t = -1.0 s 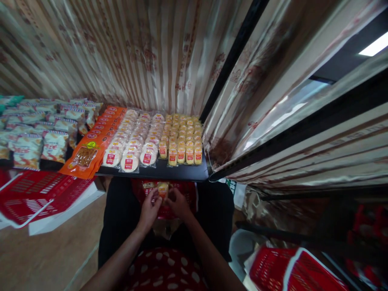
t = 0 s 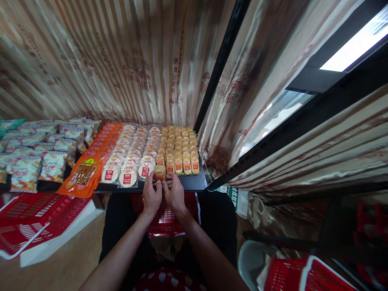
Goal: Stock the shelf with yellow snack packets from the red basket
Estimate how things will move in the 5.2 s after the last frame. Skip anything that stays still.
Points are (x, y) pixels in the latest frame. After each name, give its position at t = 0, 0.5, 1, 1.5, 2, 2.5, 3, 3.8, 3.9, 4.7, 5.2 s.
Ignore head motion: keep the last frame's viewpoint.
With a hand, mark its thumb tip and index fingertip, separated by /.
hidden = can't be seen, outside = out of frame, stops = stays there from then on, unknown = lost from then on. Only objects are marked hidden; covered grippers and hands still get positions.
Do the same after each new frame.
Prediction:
yellow snack packet with red label: (159, 172) (160, 171) (161, 167) (164, 164) stops
left hand: (158, 181)/(156, 171) (160, 178)/(155, 167) (160, 178)/(159, 168) (162, 177)/(162, 167) (169, 169)/(164, 157) (171, 169)/(166, 156) (164, 174)/(156, 163) (166, 171)/(157, 160) (167, 169)/(158, 158) (171, 164)/(163, 153) (173, 164)/(167, 153)
right hand: (166, 182)/(166, 174) (165, 180)/(163, 172) (171, 180)/(165, 174) (189, 174)/(191, 163) (191, 165)/(199, 157) (191, 163)/(200, 158) stops

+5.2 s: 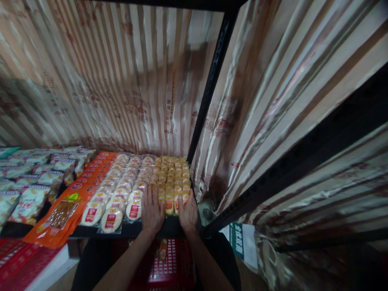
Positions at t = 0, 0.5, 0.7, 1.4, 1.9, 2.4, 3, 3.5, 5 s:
left hand: (162, 201)/(156, 188) (164, 185)/(162, 174) (168, 173)/(168, 165) (170, 162)/(169, 156) (170, 163)/(169, 158) (170, 164)/(169, 159) (170, 168)/(170, 162) (169, 168)/(168, 162) (168, 179)/(167, 172)
right hand: (181, 198)/(191, 190) (181, 180)/(187, 171) (177, 165)/(180, 159) (173, 158)/(175, 154) (173, 159)/(174, 156) (173, 159)/(174, 157) (174, 163)/(177, 160) (175, 164)/(178, 161) (173, 174)/(177, 167)

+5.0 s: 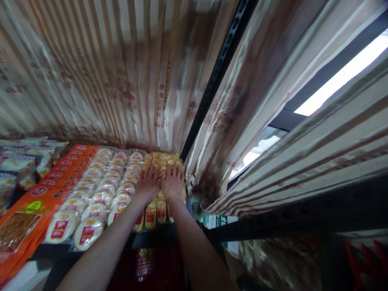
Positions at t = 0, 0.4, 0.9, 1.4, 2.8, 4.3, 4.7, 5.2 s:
left hand: (160, 179)/(158, 170) (160, 179)/(158, 170) (160, 175)/(159, 166) (161, 174)/(161, 166) (160, 159)/(159, 155) (159, 173)/(158, 165) (161, 198)/(159, 185) (159, 193)/(156, 180)
right hand: (165, 173)/(169, 165) (165, 173)/(169, 165) (166, 170)/(169, 162) (165, 171)/(166, 163) (164, 158)/(166, 154) (166, 168)/(168, 161) (172, 189)/(177, 179) (171, 187)/(174, 178)

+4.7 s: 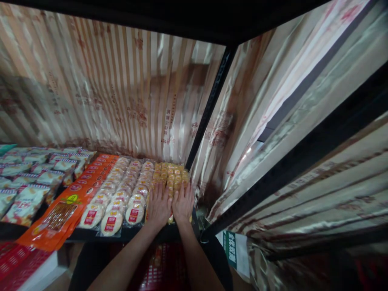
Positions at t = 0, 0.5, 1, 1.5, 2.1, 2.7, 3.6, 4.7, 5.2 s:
left hand: (169, 198)/(168, 187) (168, 194)/(166, 184) (168, 185)/(166, 178) (168, 180)/(166, 174) (158, 202)/(155, 190) (161, 204)/(158, 192) (163, 195)/(159, 184) (165, 196)/(162, 185) (166, 192)/(164, 183)
right hand: (178, 192)/(182, 184) (178, 190)/(180, 183) (174, 183)/(177, 177) (173, 180)/(176, 174) (183, 198)/(187, 189) (181, 199)/(184, 191) (182, 195)/(186, 187) stops

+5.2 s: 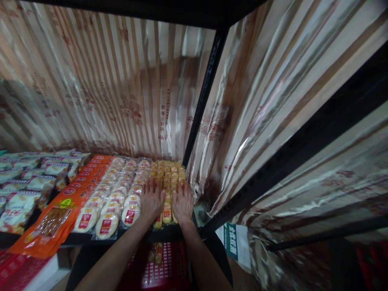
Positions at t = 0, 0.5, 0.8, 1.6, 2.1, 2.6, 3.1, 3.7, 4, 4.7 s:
left hand: (162, 191)/(160, 182) (166, 186)/(164, 177) (166, 187)/(165, 179) (166, 187)/(165, 179) (167, 180)/(165, 178) (166, 176)/(165, 169) (165, 178)/(164, 171) (165, 176)/(164, 169) (165, 170)/(163, 164) (165, 167)/(164, 162)
right hand: (176, 192)/(180, 183) (171, 183)/(175, 176) (171, 185)/(174, 177) (171, 185)/(174, 177) (170, 179)/(173, 178) (169, 172)/(171, 165) (168, 174)/(170, 168) (168, 171)/(171, 165) (169, 165)/(171, 162) (169, 165)/(171, 161)

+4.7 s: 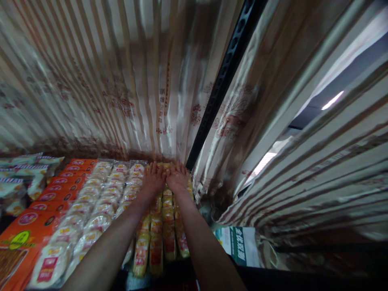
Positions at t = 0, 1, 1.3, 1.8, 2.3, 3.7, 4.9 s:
left hand: (164, 173)/(162, 166) (165, 177)/(163, 169) (165, 177)/(163, 169) (162, 186)/(159, 175) (164, 189)/(160, 177) (165, 207)/(162, 193) (161, 249)/(159, 226)
right hand: (169, 170)/(171, 164) (172, 172)/(174, 167) (171, 175)/(173, 169) (184, 184)/(185, 176) (179, 186)/(181, 178) (175, 203)/(175, 191) (178, 229)/(184, 210)

